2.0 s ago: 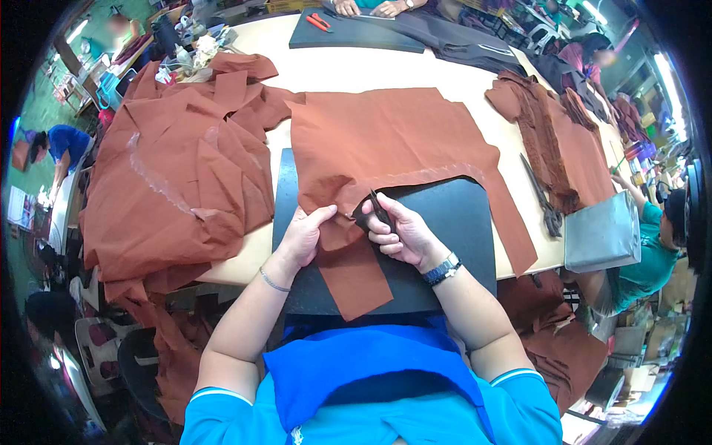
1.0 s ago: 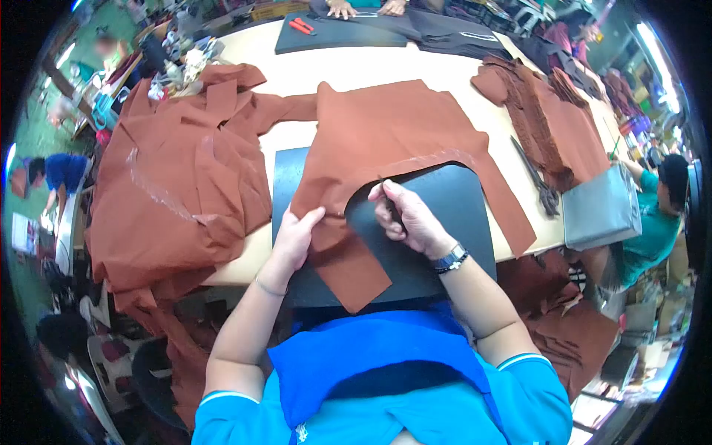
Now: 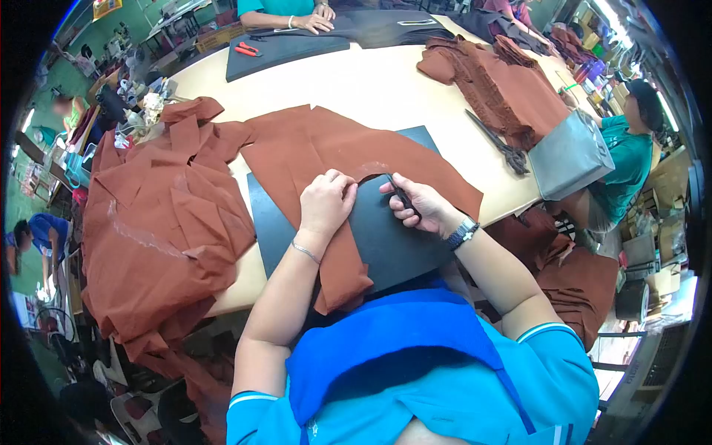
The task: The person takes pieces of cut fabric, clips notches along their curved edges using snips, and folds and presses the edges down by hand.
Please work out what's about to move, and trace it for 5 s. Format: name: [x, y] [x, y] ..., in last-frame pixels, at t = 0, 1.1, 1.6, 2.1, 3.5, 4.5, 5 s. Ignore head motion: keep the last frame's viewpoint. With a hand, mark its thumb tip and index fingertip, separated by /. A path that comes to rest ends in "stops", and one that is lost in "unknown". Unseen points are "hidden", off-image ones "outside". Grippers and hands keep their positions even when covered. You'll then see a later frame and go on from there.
black thread snips: [400, 196] [380, 190] [377, 191] [378, 191] [395, 184] [487, 162] [487, 162]
rust-brown fabric piece with curved cutout: [339, 147] [335, 146] [333, 148] [331, 147] [332, 147] [342, 158] [356, 214]
left hand: [354, 186]/[351, 185] [349, 182]/[346, 181] [349, 182]/[345, 181] [347, 180]/[343, 180] [339, 176]/[339, 173] [297, 137]/[295, 137] [344, 227]/[345, 177]
right hand: [395, 175]/[383, 192] [373, 173]/[366, 189] [371, 173]/[363, 190] [374, 174]/[366, 192] [394, 162]/[386, 179] [365, 197]/[356, 185] [375, 261]/[363, 242]

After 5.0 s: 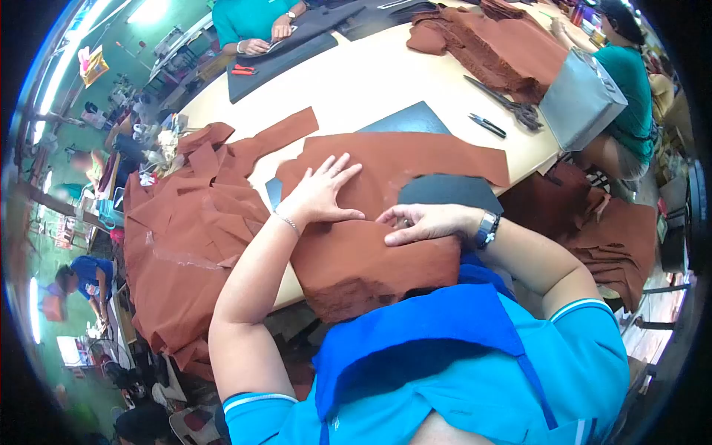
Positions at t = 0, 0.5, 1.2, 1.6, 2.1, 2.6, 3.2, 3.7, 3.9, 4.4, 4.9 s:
rust-brown fabric piece with curved cutout: [367, 200] [359, 217] [358, 225] [361, 225] [363, 223] [358, 224] [354, 224] [366, 223] [400, 209] [413, 211] [410, 218]
left hand: [359, 215]/[353, 167] [352, 238]/[321, 181] [420, 183]/[400, 160] [394, 167]/[394, 164] [381, 174]/[392, 170] [360, 175]/[370, 171] [352, 173]/[361, 169] [331, 195]/[327, 182] [375, 211]/[362, 180] [398, 202]/[379, 172] [366, 206]/[365, 197]
right hand: [388, 241]/[379, 226] [453, 175]/[450, 164] [429, 133]/[410, 122] [420, 153]/[415, 153] [428, 167]/[411, 161] [412, 179]/[398, 167] [397, 176]/[376, 165] [441, 171]/[439, 161] [430, 108]/[426, 95] [404, 163]/[391, 150] [403, 178]/[386, 161]

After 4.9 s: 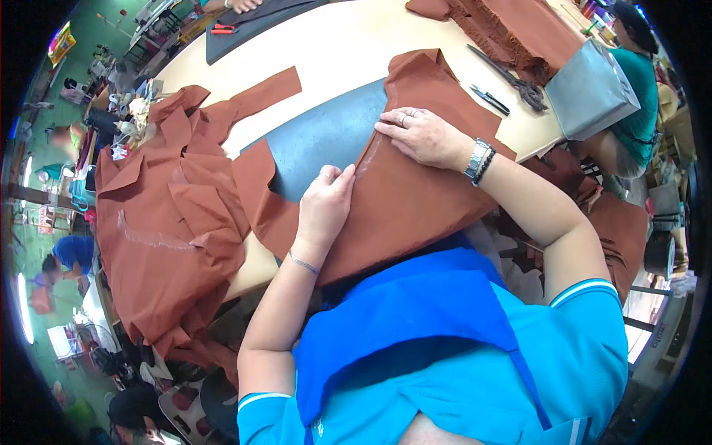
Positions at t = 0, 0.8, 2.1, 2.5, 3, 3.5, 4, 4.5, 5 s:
rust-brown fabric piece with curved cutout: [400, 195] [399, 210] [397, 204] [396, 205] [376, 212] [236, 306] outside [221, 412] [221, 412]
left hand: [352, 179]/[351, 169] [339, 200]/[339, 191] [298, 223]/[308, 213] [289, 224]/[298, 215] [312, 257]/[274, 243] [153, 341]/[157, 323] outside [246, 359]/[238, 370] [192, 196]/[184, 200]
right hand: [395, 149]/[377, 129] [373, 195]/[359, 158] [352, 237]/[330, 204] [343, 245]/[314, 210] [369, 232]/[350, 188] [341, 166]/[325, 129] [356, 161]/[341, 137] [356, 169]/[344, 144] [352, 166]/[347, 142]

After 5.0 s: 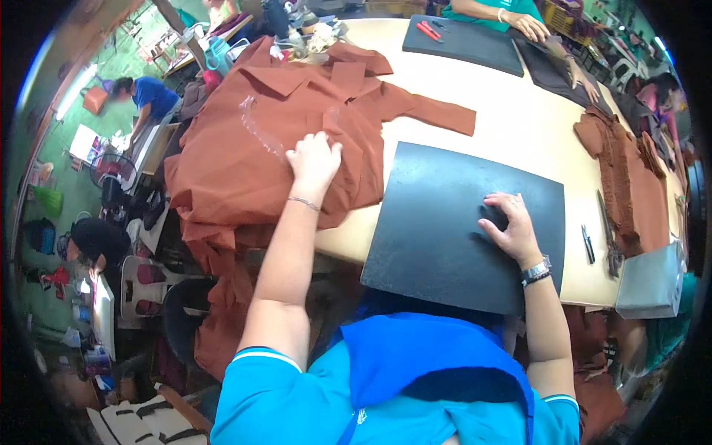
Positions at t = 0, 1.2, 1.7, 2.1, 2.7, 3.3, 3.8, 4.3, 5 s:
rust-brown fabric piece with curved cutout: [250, 154] [498, 195] [510, 132] [518, 178] [545, 183] [530, 205] [487, 182] [487, 178] [501, 159]
left hand: [336, 142]/[323, 138] [462, 196]/[471, 157] [483, 225]/[482, 214] [468, 169]/[490, 186] [506, 212]/[506, 217] [476, 233]/[489, 251] [412, 197]/[419, 191] [419, 247]/[419, 229] [440, 209]/[443, 195]
right hand: [482, 224]/[490, 205] [559, 190]/[562, 176] [492, 234]/[505, 220] [439, 310]/[431, 296] [511, 229]/[522, 233] [476, 275]/[495, 270] [495, 198]/[511, 172] [482, 190]/[511, 165] [591, 253]/[600, 238]

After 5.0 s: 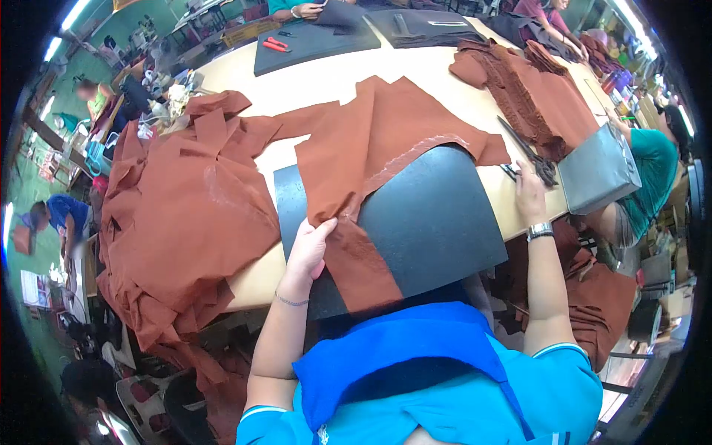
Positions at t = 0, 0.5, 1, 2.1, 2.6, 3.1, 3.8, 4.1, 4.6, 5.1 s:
black thread snips: [511, 172] [449, 171] [374, 173] [378, 213] [383, 218] [377, 217] [404, 181] [407, 184] [413, 189] [404, 182]
rust-brown fabric piece with curved cutout: [378, 139] [374, 140] [368, 140] [373, 145] [370, 147] [372, 147] [378, 157] [348, 160] [335, 155] [330, 156]
left hand: [334, 219]/[334, 203] [344, 221]/[339, 200] [322, 211]/[325, 206] [328, 221]/[326, 206] [326, 221]/[325, 205] [328, 221]/[326, 206] [337, 298]/[338, 292] [356, 182]/[358, 178] [376, 177]/[372, 174] [374, 177]/[372, 174]
right hand: [517, 178]/[519, 160] [496, 152]/[491, 149] [366, 187]/[381, 167] [367, 193]/[358, 213] [369, 199]/[363, 218] [364, 197]/[358, 217] [388, 197]/[400, 176] [346, 254]/[346, 226] [407, 174]/[393, 187] [400, 167]/[389, 181]

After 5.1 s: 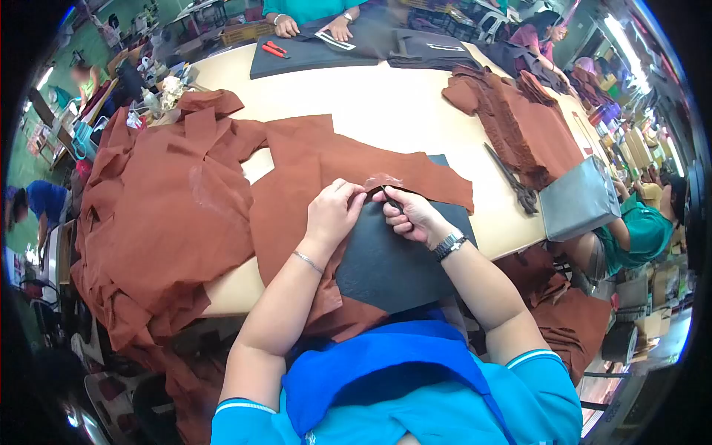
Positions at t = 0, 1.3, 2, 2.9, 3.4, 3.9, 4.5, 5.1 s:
black thread snips: [392, 201] [387, 204] [510, 188] stops
rust-brown fabric piece with curved cutout: [320, 169] [323, 170] [334, 175] [343, 229] [339, 237] stops
left hand: [362, 194]/[359, 191] [363, 195]/[360, 191] [350, 181]/[304, 153] [411, 242]/[403, 215] [391, 212]/[398, 211] [381, 210]/[391, 213] [369, 198]/[378, 202] [367, 194]/[373, 196]
right hand: [388, 187]/[375, 199] [382, 188]/[371, 202] [405, 232]/[417, 204] [489, 169]/[483, 155] [432, 218]/[427, 213] [432, 227]/[426, 221] [415, 233]/[408, 216] [410, 229]/[400, 209]

